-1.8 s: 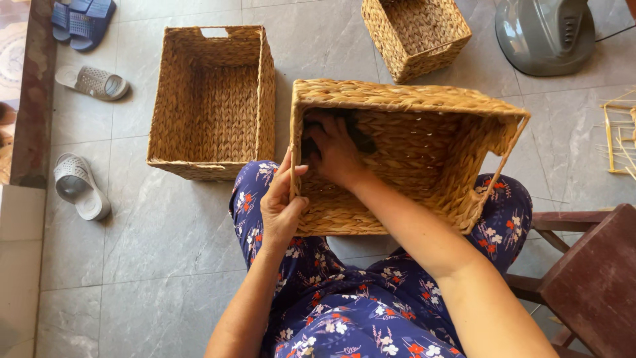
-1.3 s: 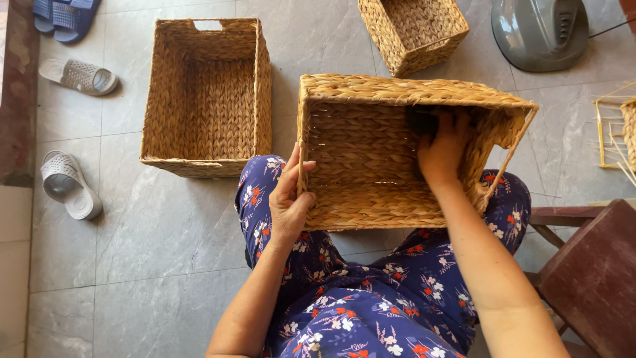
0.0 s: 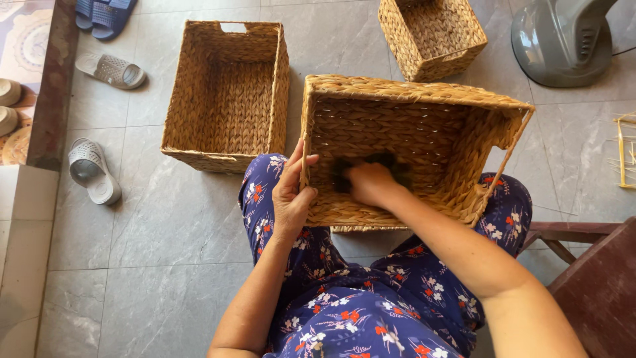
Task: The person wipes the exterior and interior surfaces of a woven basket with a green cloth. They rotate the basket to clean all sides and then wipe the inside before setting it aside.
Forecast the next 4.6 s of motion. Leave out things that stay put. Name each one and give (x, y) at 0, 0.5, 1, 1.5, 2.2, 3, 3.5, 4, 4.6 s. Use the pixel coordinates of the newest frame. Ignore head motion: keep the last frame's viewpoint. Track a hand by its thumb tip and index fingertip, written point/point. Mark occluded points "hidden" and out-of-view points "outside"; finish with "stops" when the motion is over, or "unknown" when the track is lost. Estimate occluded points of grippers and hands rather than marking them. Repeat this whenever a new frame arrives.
green cloth: (371, 168) (407, 174) (338, 138) (423, 148) (356, 133) (355, 158) (411, 161) (357, 148) (412, 162)
right hand: (354, 190)/(346, 180) (402, 194)/(401, 177) (325, 144)/(328, 114) (437, 139)/(449, 105) (350, 141)/(346, 110) (348, 174)/(334, 152) (427, 159)/(417, 140) (346, 152)/(331, 128) (427, 170)/(444, 134)

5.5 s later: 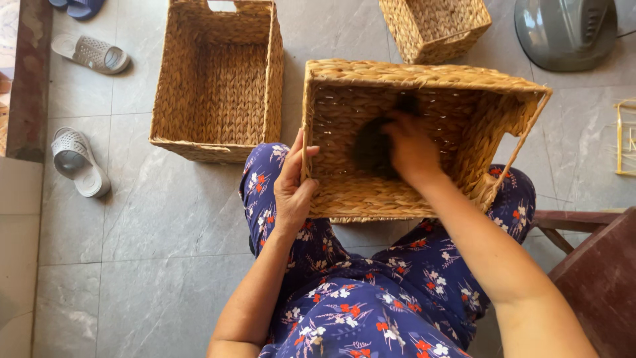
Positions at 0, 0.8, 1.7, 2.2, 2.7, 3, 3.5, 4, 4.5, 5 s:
green cloth: (379, 142) (355, 125) (347, 118) (406, 122) (336, 149) (426, 157) (334, 156) (417, 153) (344, 134) (430, 130)
right hand: (397, 144)/(386, 128) (375, 125)/(360, 100) (368, 117)/(354, 92) (391, 153)/(412, 117) (356, 169)/(340, 157) (440, 162)/(432, 143) (325, 178)/(317, 159) (422, 164)/(428, 141) (357, 138)/(344, 117) (424, 152)/(439, 119)

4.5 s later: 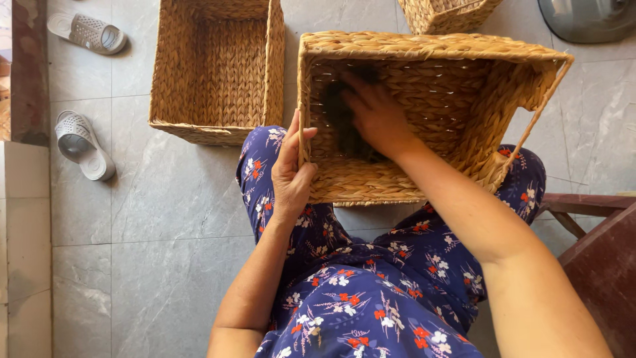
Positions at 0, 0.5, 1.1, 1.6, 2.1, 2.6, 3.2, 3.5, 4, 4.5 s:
large woven basket with handle cutouts: (421, 117) (418, 118) (410, 116) (280, 55) (153, 50) (186, 52) (188, 45) (237, 39) stops
green cloth: (348, 114) (439, 109) (406, 134) (480, 91) (450, 97) (436, 90) (461, 84) (484, 70) (566, 98) (549, 127)
left hand: (310, 169)/(314, 131) (313, 166)/(319, 127) (306, 161)/(310, 117) (232, 96)/(201, 54) (134, 74)/(124, 70) (250, 26)/(233, 28) (228, 34)/(251, 21) (304, 28)/(295, 24) (429, 66)/(424, 35) (415, 70)/(428, 31)
right hand: (362, 119)/(348, 96) (432, 133)/(450, 97) (420, 132)/(417, 110) (510, 87)/(522, 42) (471, 96)/(474, 68) (456, 89)/(458, 66) (483, 83)/(485, 56) (505, 65)/(510, 43) (589, 107)/(605, 75) (576, 136)/(586, 106)

